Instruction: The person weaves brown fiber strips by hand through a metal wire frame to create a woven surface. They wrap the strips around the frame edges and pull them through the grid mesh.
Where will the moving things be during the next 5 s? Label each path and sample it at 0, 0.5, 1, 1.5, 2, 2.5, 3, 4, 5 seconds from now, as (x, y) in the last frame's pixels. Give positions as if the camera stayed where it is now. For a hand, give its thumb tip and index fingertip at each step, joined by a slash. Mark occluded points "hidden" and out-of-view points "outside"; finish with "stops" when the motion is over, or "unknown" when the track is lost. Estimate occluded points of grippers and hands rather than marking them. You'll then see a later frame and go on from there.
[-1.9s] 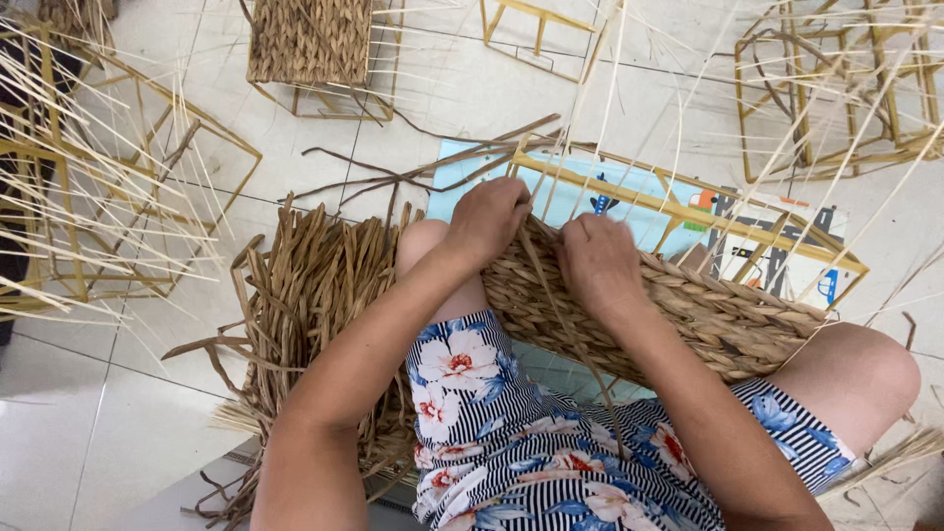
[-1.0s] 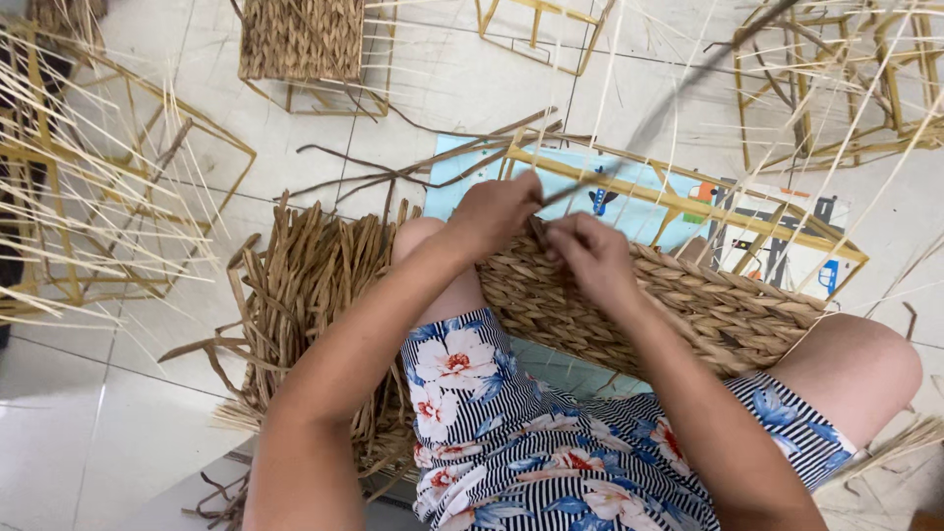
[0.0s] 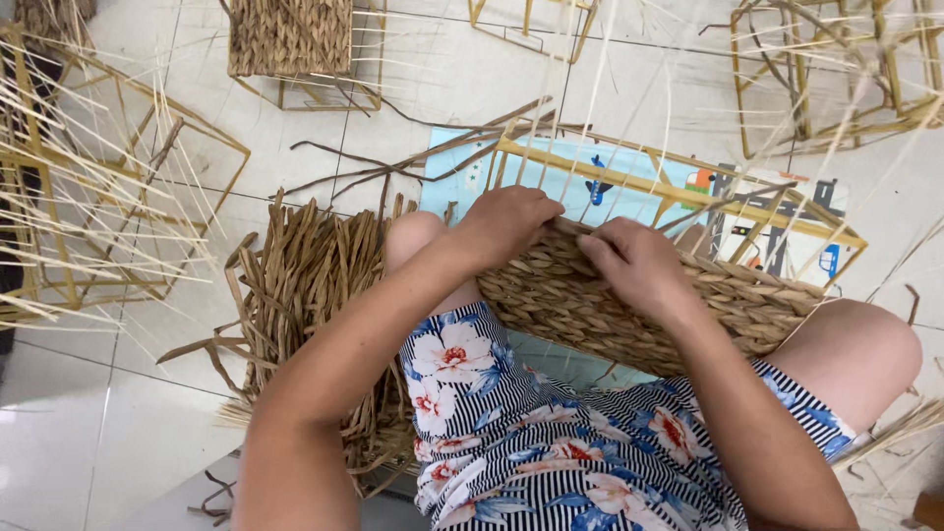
partly woven wire basket frame: (656, 265) (654, 265) (651, 267) (654, 268) (653, 267) (654, 268) (647, 264) (620, 249) (639, 250)
brown fiber strip: (708, 211) (703, 194) (582, 243) (658, 216) (594, 240) (658, 228) (641, 238) (635, 241) hidden
left hand: (540, 232)/(556, 214) (557, 210)/(555, 207) (550, 216)/(554, 206) (555, 212)/(559, 209) (565, 200)/(570, 194) (574, 215)/(575, 211) (560, 220)/(570, 214) (333, 293)/(334, 292) (399, 304)/(395, 307)
right hand: (586, 245)/(593, 244) (553, 324)/(548, 307) (570, 255)/(568, 242) (651, 255)/(684, 216) (586, 259)/(592, 253) (607, 222)/(609, 194) (638, 249)/(655, 212) (648, 264)/(662, 267) (520, 352)/(511, 324)

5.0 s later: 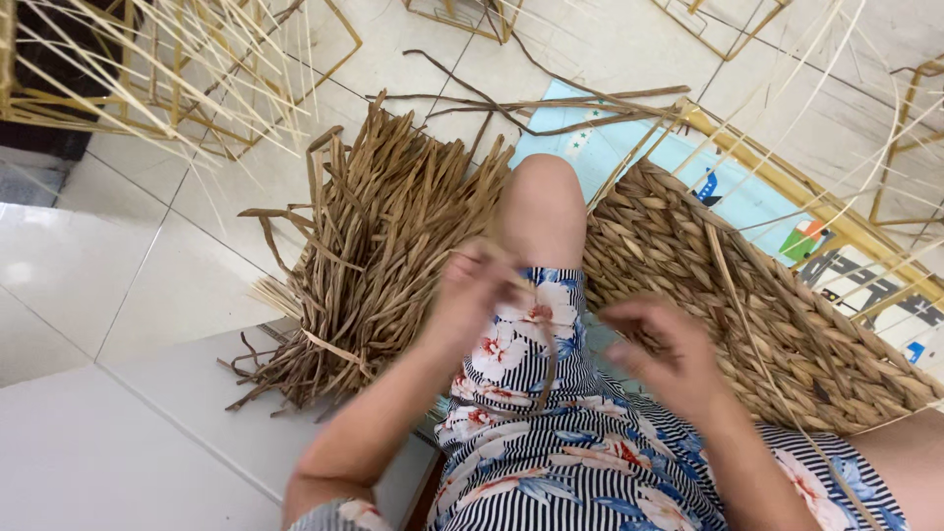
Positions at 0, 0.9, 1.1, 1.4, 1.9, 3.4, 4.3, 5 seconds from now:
partly woven wire basket frame: (745, 280) (745, 280) (745, 280) (745, 280) (745, 280) (766, 315) (753, 310) (760, 306)
brown fiber strip: (540, 324) (625, 230) (680, 281) (775, 328) (836, 411) (871, 386) (737, 379) (741, 311)
left hand: (509, 262)/(504, 264) (664, 266)/(662, 260) (649, 248)/(653, 242) (618, 228)/(620, 221) (731, 336)/(728, 327) (726, 255)/(734, 251) (723, 253)/(720, 253) (767, 261)/(778, 253)
right hand: (617, 349)/(617, 320) (708, 356)/(711, 322) (755, 361)/(740, 362) (922, 444)/(918, 427) (757, 365)/(769, 333) (784, 267)/(797, 261) (807, 301)/(819, 280) (735, 330)/(761, 321)

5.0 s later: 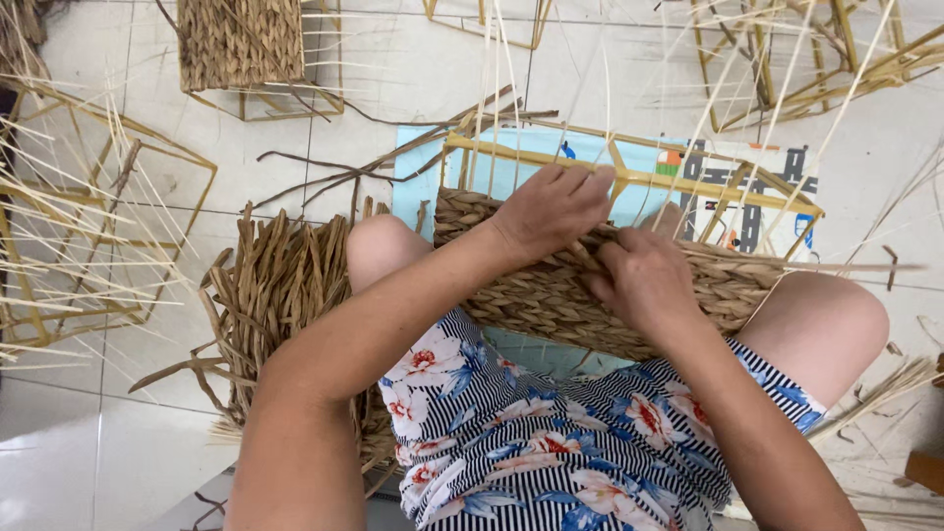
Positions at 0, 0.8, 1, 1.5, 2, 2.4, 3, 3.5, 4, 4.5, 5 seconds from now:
brown fiber strip: (590, 263) (745, 230) (758, 226) (795, 236) (719, 271) (747, 278) (612, 337) (649, 336) (652, 331) (641, 333) (638, 334)
left hand: (586, 211)/(589, 202) (565, 225)/(567, 211) (585, 216)/(590, 211) (592, 224)/(584, 222) (588, 211)/(593, 204) (598, 221)/(597, 218) (602, 214)/(598, 208) (592, 223)/(589, 211) (589, 214)/(591, 204) (587, 212)/(596, 217) (595, 213)/(590, 214)
right hand: (593, 281)/(609, 264) (611, 224)/(596, 226) (641, 252)/(622, 240) (666, 245)/(674, 223) (601, 283)/(621, 257) (653, 224)/(649, 216) (647, 426)/(633, 430) (616, 211)/(611, 198) (617, 193)/(620, 190) (613, 201)/(608, 193) (626, 207)/(628, 202)

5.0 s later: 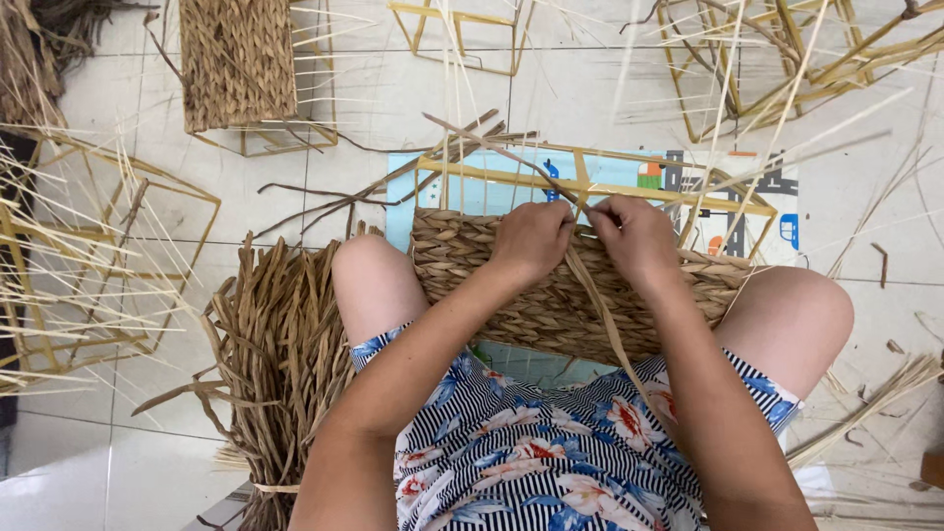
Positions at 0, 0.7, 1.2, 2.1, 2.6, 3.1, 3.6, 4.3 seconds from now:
brown fiber strip: hidden hidden hidden hidden (286, 285) (420, 298) (592, 322) (720, 322)
left hand: (567, 224)/(563, 225) (566, 221)/(563, 216) (507, 227)/(505, 209) (326, 326)/(330, 316) (318, 310)/(308, 309) (402, 300)/(402, 278) (425, 282)/(448, 273) (587, 285)/(587, 284)
right hand: (597, 217)/(599, 212) (632, 223)/(637, 231) (673, 236)/(675, 244) (812, 268)/(790, 271) (786, 263)/(769, 253) (534, 323)/(553, 268) (716, 353)/(720, 331) (610, 302)/(607, 276)

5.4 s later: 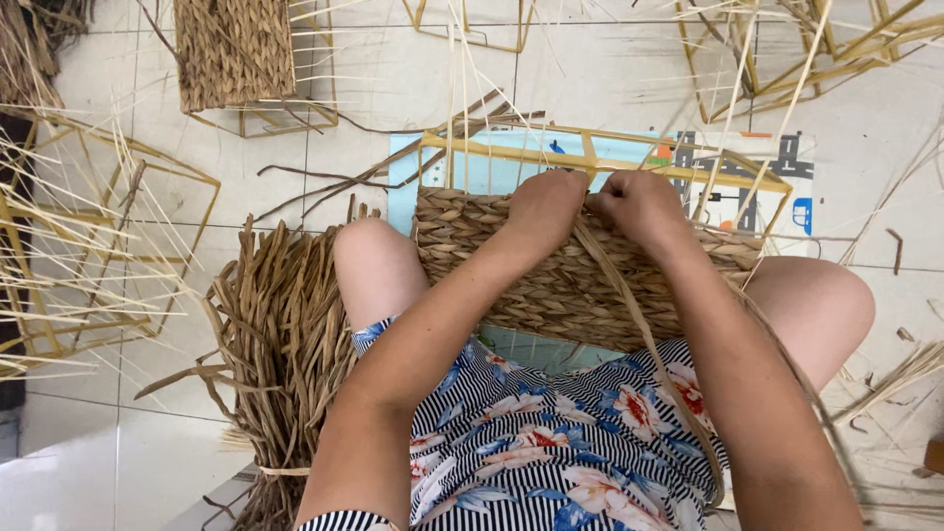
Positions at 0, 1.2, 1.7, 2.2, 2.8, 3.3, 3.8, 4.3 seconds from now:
brown fiber strip: (642, 332) (639, 343) (640, 345) (679, 199) (753, 262) (746, 257) (715, 256) (813, 312)
brown fiber strip: (745, 302) (751, 286) (781, 290) (644, 248) (644, 287) (653, 347) (667, 353) (664, 213)
left hand: (564, 198)/(570, 196) (576, 210)/(598, 193) (584, 214)/(588, 212) (585, 212)/(588, 205) (581, 218)/(584, 213) (597, 219)/(594, 216) (601, 218)/(615, 212) (615, 230)/(609, 218)
right hand: (593, 199)/(603, 201) (640, 248)/(649, 224) (668, 258)/(672, 236) (682, 204)/(678, 189) (632, 196)/(618, 212) (709, 243)/(713, 215) (680, 288)/(707, 265) (673, 221)/(679, 211)

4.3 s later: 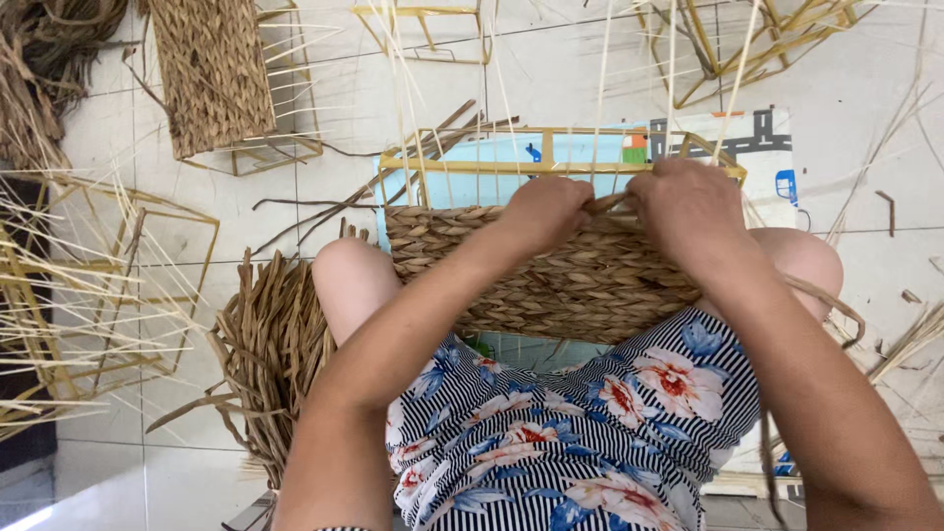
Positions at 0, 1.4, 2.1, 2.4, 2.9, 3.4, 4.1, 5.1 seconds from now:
partly woven wire basket frame: (558, 242) (555, 241) (547, 242) (547, 243) (544, 244) (544, 248) (538, 240) (541, 239)
brown fiber strip: (789, 280) (656, 280) (614, 262) (629, 204) (743, 147) (761, 220) (758, 231) (760, 132)
brown fiber strip: (627, 199) (743, 231) (779, 247) (800, 244) (803, 201) (809, 222) (799, 215) (810, 224)
left hand: (586, 221)/(580, 211) (582, 216)/(588, 213) (598, 208)/(599, 206) (608, 216)/(604, 209) (592, 235)/(599, 217) (602, 218)/(601, 217) (611, 211)/(633, 201) (614, 217)/(611, 212)
right hand: (633, 205)/(638, 195) (705, 218)/(721, 176) (613, 277)/(627, 264) (645, 203)/(640, 198) (617, 216)/(616, 212) (705, 220)/(765, 149) (645, 247)/(650, 241) (627, 255)/(631, 247)

